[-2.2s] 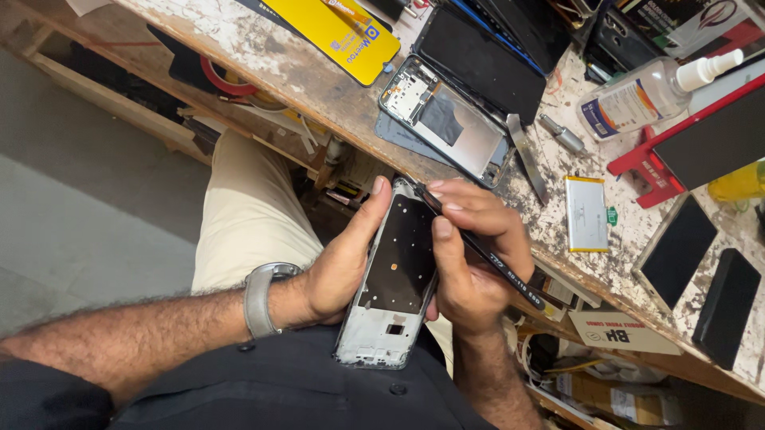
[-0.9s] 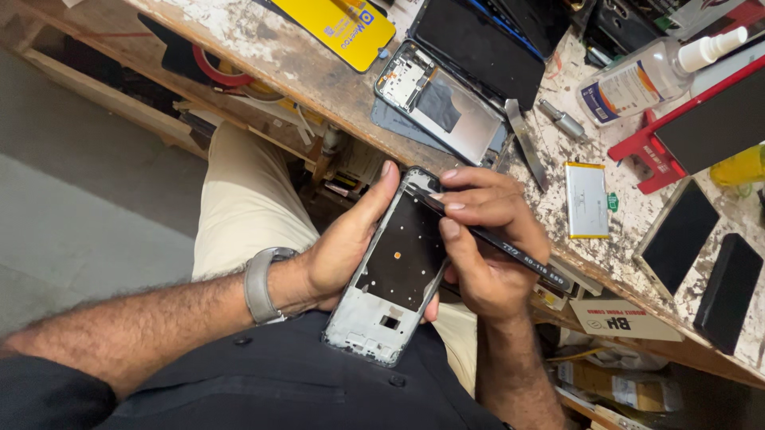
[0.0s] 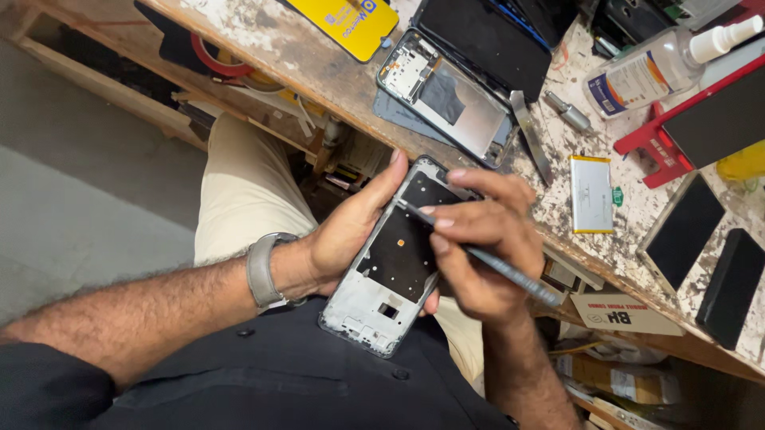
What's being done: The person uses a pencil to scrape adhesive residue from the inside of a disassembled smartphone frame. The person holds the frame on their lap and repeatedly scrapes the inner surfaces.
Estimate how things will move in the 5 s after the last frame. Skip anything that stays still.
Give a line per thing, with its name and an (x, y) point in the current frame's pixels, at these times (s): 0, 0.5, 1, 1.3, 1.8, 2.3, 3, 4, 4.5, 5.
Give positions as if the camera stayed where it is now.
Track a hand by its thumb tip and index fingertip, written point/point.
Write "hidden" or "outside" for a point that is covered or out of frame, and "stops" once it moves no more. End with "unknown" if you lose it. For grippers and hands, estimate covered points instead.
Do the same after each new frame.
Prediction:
smartphone frame with black patch: (393, 256) (390, 250) (392, 244) (394, 234) (386, 240) (431, 221) (469, 163) (445, 160) (370, 167) (365, 162)
black tweezers: (480, 253) (462, 267) (457, 270) (437, 293) (577, 243) (524, 250) (455, 260) (574, 192) (529, 201) (502, 208)
left hand: (394, 152)/(456, 236) (391, 146)/(461, 204) (384, 148)/(455, 192) (389, 130)/(467, 164) (390, 128)/(484, 172) (419, 83)/(554, 115) (408, 67)/(518, 90) (302, 154)/(438, 143) (399, 184)/(404, 172) (389, 175)/(392, 158)
right hand: (438, 220)/(446, 216) (422, 228)/(434, 228) (412, 239)/(421, 238) (403, 252)/(408, 250) (576, 255)/(583, 232) (546, 268)/(566, 246) (422, 238)/(441, 210) (541, 158)/(567, 152) (538, 184)/(509, 155) (474, 195)/(478, 180)

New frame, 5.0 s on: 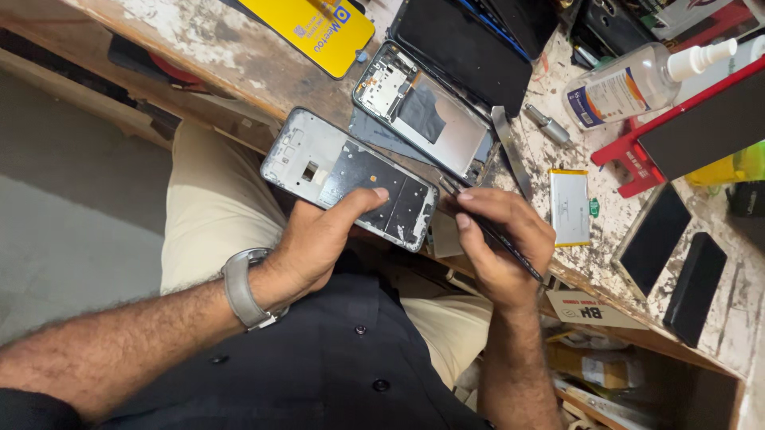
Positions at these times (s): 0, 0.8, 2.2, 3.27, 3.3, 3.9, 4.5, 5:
right hand: (463, 215)/(467, 202) (464, 219)/(465, 212) (462, 216)/(464, 209) (460, 218)/(461, 208) (461, 218)/(461, 208) (461, 217)/(461, 209) (457, 216)/(458, 206) (476, 193)/(476, 184)

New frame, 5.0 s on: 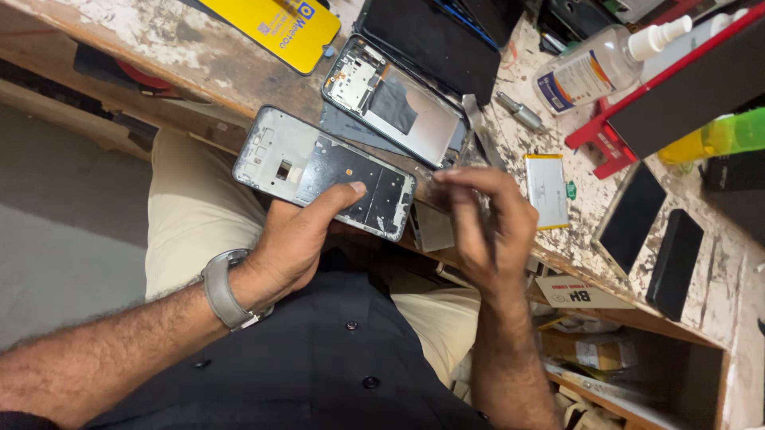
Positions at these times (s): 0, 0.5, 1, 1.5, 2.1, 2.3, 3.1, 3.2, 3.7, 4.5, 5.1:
smartphone frame with black patch: (325, 173) (333, 190) (339, 187) (324, 179) (319, 175) (320, 175) (328, 174) (327, 174) (326, 176) (328, 183) (324, 174)
black tweezers: (484, 215) (443, 199) (436, 201) (514, 230) (423, 181) (396, 160) (383, 162) (382, 162) (382, 160) (495, 217) (474, 238)
left hand: (353, 189)/(357, 168) (366, 222)/(371, 213) (369, 220)/(373, 210) (352, 198)/(354, 175) (351, 194)/(353, 175) (354, 196)/(357, 181) (353, 202)/(359, 190) (353, 201)/(359, 190) (355, 200)/(362, 185) (354, 195)/(356, 173) (350, 189)/(356, 174)
right hand: (454, 182)/(452, 173) (431, 215)/(428, 206) (431, 224)/(433, 215) (483, 194)/(500, 197) (415, 190)/(409, 174) (400, 196)/(392, 181) (391, 204)/(382, 187) (390, 205)/(381, 187) (390, 204)/(378, 185) (503, 205)/(462, 178) (443, 216)/(446, 204)

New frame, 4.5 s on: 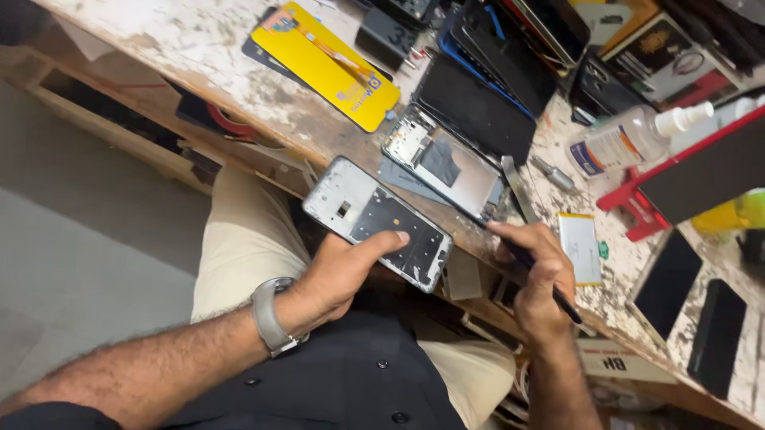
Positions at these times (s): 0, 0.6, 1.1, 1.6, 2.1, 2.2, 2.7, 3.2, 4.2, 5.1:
black tweezers: (531, 265) (509, 284) (503, 283) (493, 290) (502, 285) (501, 284) (489, 284) (494, 292) (495, 288) (490, 274)
right hand: (539, 254)/(500, 228) (479, 261)/(483, 250) (471, 260)/(477, 256) (460, 258)/(468, 255) (472, 259)/(492, 265) (471, 258)/(490, 265) (463, 257)/(479, 267) (461, 261)/(480, 266) (460, 263)/(477, 264) (456, 248)/(469, 250)

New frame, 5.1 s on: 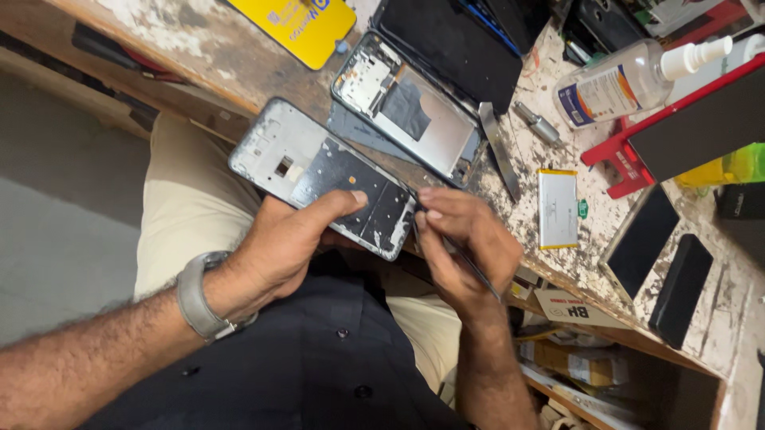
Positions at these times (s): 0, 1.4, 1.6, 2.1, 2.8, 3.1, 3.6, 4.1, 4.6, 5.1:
smartphone frame with black patch: (324, 179) (328, 177) (323, 175) (324, 181) (332, 187) (329, 187) (322, 188) (320, 188) (326, 188) (355, 214)
black tweezers: (458, 250) (444, 229) (421, 216) (414, 216) (408, 211) (387, 195) (358, 173) (358, 159) (535, 164) (417, 173)
left hand: (356, 198)/(362, 180) (358, 200)/(365, 185) (359, 201)/(367, 187) (355, 203)/(362, 180) (357, 208)/(364, 179) (355, 207)/(365, 181) (352, 207)/(363, 186) (351, 206)/(360, 181) (353, 208)/(363, 192) (376, 255)/(385, 226)
right hand: (421, 219)/(436, 223) (392, 191)/(408, 190) (386, 193)/(402, 193) (362, 175)/(373, 168) (353, 166)/(365, 160) (335, 155)/(344, 145) (316, 150)/(324, 138) (304, 137)/(314, 131) (501, 151)/(479, 157) (401, 200)/(392, 182)

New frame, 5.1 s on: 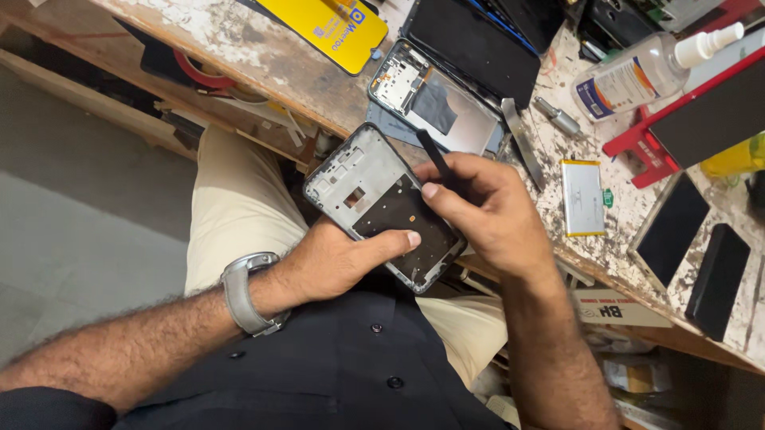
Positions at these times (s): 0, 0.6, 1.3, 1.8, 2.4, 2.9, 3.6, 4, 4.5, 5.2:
smartphone frame with black patch: (386, 208) (384, 212) (387, 220) (381, 221) (383, 225) (404, 275) (364, 180) (360, 173) (389, 208) (351, 171)
black tweezers: (442, 167) (441, 170) (438, 167) (440, 180) (408, 172) (462, 195) (527, 223) (524, 232) (526, 222) (523, 220)
left hand: (407, 244)/(414, 218) (406, 245)/(411, 224) (408, 255)/(412, 231) (406, 255)/(411, 228) (404, 258)/(405, 233) (431, 288)/(448, 256) (388, 198)/(389, 173) (387, 194)/(388, 171) (414, 246)/(437, 192) (382, 191)/(386, 164)
right hand: (428, 193)/(419, 177) (419, 193)/(414, 187) (403, 169)/(410, 190) (409, 195)/(414, 176) (420, 173)/(427, 165) (643, 194)/(584, 209) (490, 208)/(502, 194) (491, 216)/(503, 208) (488, 211)/(494, 206) (490, 206)/(506, 196)

